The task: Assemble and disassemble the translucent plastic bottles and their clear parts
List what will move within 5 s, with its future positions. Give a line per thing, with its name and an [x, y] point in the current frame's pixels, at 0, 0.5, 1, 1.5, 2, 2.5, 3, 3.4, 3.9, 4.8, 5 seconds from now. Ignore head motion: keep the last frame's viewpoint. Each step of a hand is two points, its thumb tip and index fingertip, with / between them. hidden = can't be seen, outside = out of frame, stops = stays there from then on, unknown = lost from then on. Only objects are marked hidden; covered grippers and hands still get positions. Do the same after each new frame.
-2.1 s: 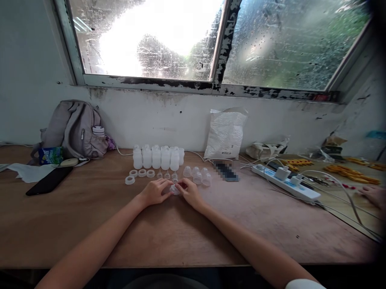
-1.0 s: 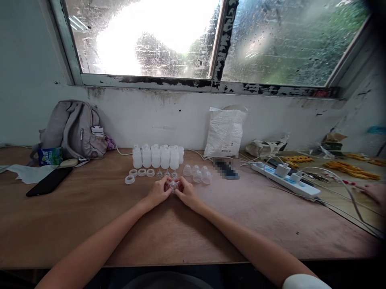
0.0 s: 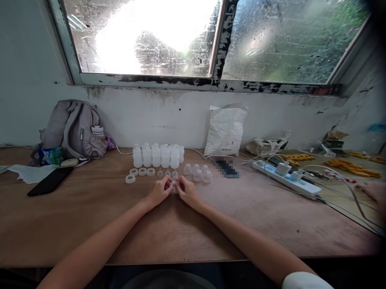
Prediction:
left hand: [173, 185]/[173, 185] [173, 185]/[173, 185] [175, 188]/[176, 187] [176, 189]/[178, 185] [172, 187]/[174, 182] [171, 186]/[175, 183] [168, 187]/[171, 182] [169, 187]/[173, 177] [172, 181]/[174, 177] [174, 185]/[173, 180] [174, 186]/[172, 181]
right hand: [177, 185]/[175, 184] [176, 186]/[175, 186] [177, 187]/[177, 186] [180, 186]/[179, 183] [178, 187]/[175, 183] [177, 187]/[175, 184] [174, 191]/[170, 185] [174, 188]/[171, 182] [177, 187]/[173, 182] [186, 165]/[182, 162] [188, 149]/[186, 142]

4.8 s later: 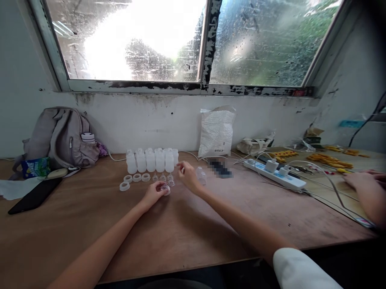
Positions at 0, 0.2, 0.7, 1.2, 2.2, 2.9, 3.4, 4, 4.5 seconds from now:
translucent screw ring: [165, 189] [165, 188] [166, 189] [166, 184] [174, 184] stops
clear bottle nipple: [166, 190] [166, 189] [167, 189] [168, 184] [173, 179] stops
translucent plastic bottle: [176, 157] [176, 157] [177, 158] [182, 182] [174, 196] stops
left hand: [170, 188]/[168, 184] [169, 189]/[167, 185] [169, 188]/[166, 185] [168, 184]/[165, 181] [176, 188]/[172, 177] [173, 189]/[170, 179] [169, 185]/[168, 178] stops
right hand: [180, 168]/[177, 165] [182, 152]/[179, 145] [179, 150]/[179, 150] [186, 174]/[190, 166] [169, 203]/[167, 189] [170, 203]/[168, 189] [170, 203]/[168, 189] [170, 204]/[168, 191] [170, 204]/[168, 195]

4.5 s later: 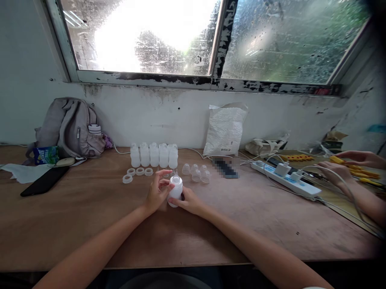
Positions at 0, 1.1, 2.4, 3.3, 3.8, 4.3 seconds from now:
translucent screw ring: [176, 182] [170, 179] [191, 177] [187, 179] [177, 176] [179, 176]
clear bottle nipple: [176, 178] [169, 176] [191, 173] [187, 173] [177, 173] [179, 173]
translucent plastic bottle: [175, 194] [176, 191] [190, 189] [189, 201] [178, 189] [179, 189]
left hand: [172, 183]/[169, 172] [172, 184]/[168, 172] [200, 181]/[200, 179] [198, 183]/[196, 180] [185, 176]/[183, 175] [189, 184]/[183, 177]
right hand: [171, 200]/[170, 191] [174, 196]/[173, 184] [180, 200]/[179, 190] [186, 208]/[180, 204] [195, 179]/[196, 167] [191, 174]/[195, 167]

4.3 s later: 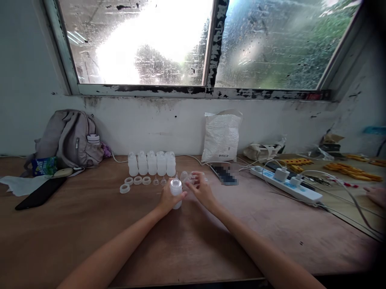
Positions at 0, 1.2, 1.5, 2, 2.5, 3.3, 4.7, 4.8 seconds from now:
translucent screw ring: [176, 185] [177, 184] [180, 182] [189, 196] [187, 198] [186, 200] [187, 208] [186, 208]
clear bottle nipple: [176, 181] [177, 179] [181, 177] [195, 196] [193, 198] [192, 200] [192, 207] [192, 207]
translucent plastic bottle: [176, 198] [176, 197] [177, 195] [175, 197] [173, 198] [173, 199] [174, 207] [174, 207]
clear dome cap: [191, 179] [177, 179] [181, 178] [196, 196] [195, 198] [194, 201] [193, 208] [193, 208]
left hand: [186, 193]/[180, 186] [185, 201]/[184, 193] [181, 207]/[182, 188] [176, 195]/[174, 192] [172, 191]/[171, 193] [170, 190]/[171, 192] [168, 197]/[170, 202] [168, 198]/[169, 203]
right hand: [188, 183]/[192, 175] [177, 186]/[174, 177] [180, 184]/[181, 178] [190, 188]/[187, 189] [188, 186]/[186, 191] [186, 183]/[184, 192] [182, 189]/[186, 201] [182, 190]/[186, 201]

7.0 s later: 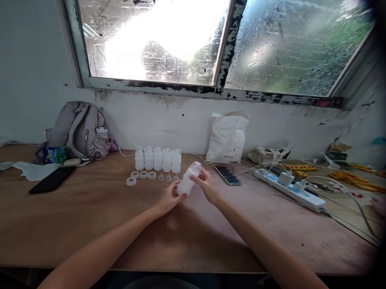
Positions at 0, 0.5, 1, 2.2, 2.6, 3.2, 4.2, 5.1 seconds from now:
translucent screw ring: [193, 173] [191, 152] [184, 155] hidden hidden hidden hidden hidden
translucent plastic bottle: [186, 185] [188, 159] [184, 161] stops
clear dome cap: [197, 167] [193, 148] [185, 150] hidden hidden hidden [185, 149] [185, 149]
translucent plastic bottle: hidden hidden hidden hidden hidden [177, 155] [187, 175] [187, 175]
translucent screw ring: [152, 175] [152, 175] [152, 175] hidden hidden hidden [154, 183] [160, 184]
left hand: [186, 195]/[184, 183] [160, 188]/[166, 187] [163, 190]/[166, 191] [156, 184]/[158, 180] [156, 184]/[158, 181] [155, 184]/[157, 178] [157, 185]/[157, 178] [163, 187]/[163, 178]
right hand: [192, 174]/[191, 168] [188, 151]/[192, 147] [184, 159]/[186, 151] [169, 151]/[173, 145] unknown

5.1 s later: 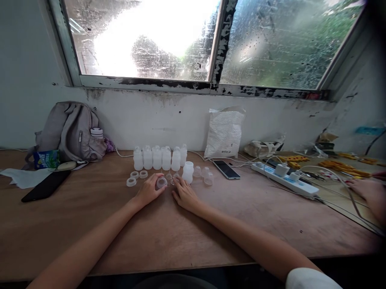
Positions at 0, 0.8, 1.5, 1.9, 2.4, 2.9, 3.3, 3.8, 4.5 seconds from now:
translucent screw ring: [162, 183] [166, 185] [167, 188] [167, 190] [170, 188] [169, 186] [170, 187] [168, 188] [172, 190]
clear bottle nipple: [174, 182] [171, 192] [169, 191] [168, 192] [170, 190] [169, 188] [169, 188] [168, 190] [172, 193]
left hand: [165, 186]/[165, 177] [169, 190]/[170, 178] [170, 195]/[172, 181] [170, 197]/[171, 183] [169, 194]/[172, 185] [168, 188]/[169, 184] [167, 191]/[169, 186] [167, 190]/[168, 188] [170, 194]/[171, 192]
right hand: [174, 192]/[172, 179] [179, 194]/[173, 191] [178, 193]/[173, 191] [173, 189]/[171, 187] [172, 183]/[172, 186] [170, 188]/[169, 182] [173, 192]/[170, 185] [173, 190]/[169, 187] [174, 191]/[173, 189]

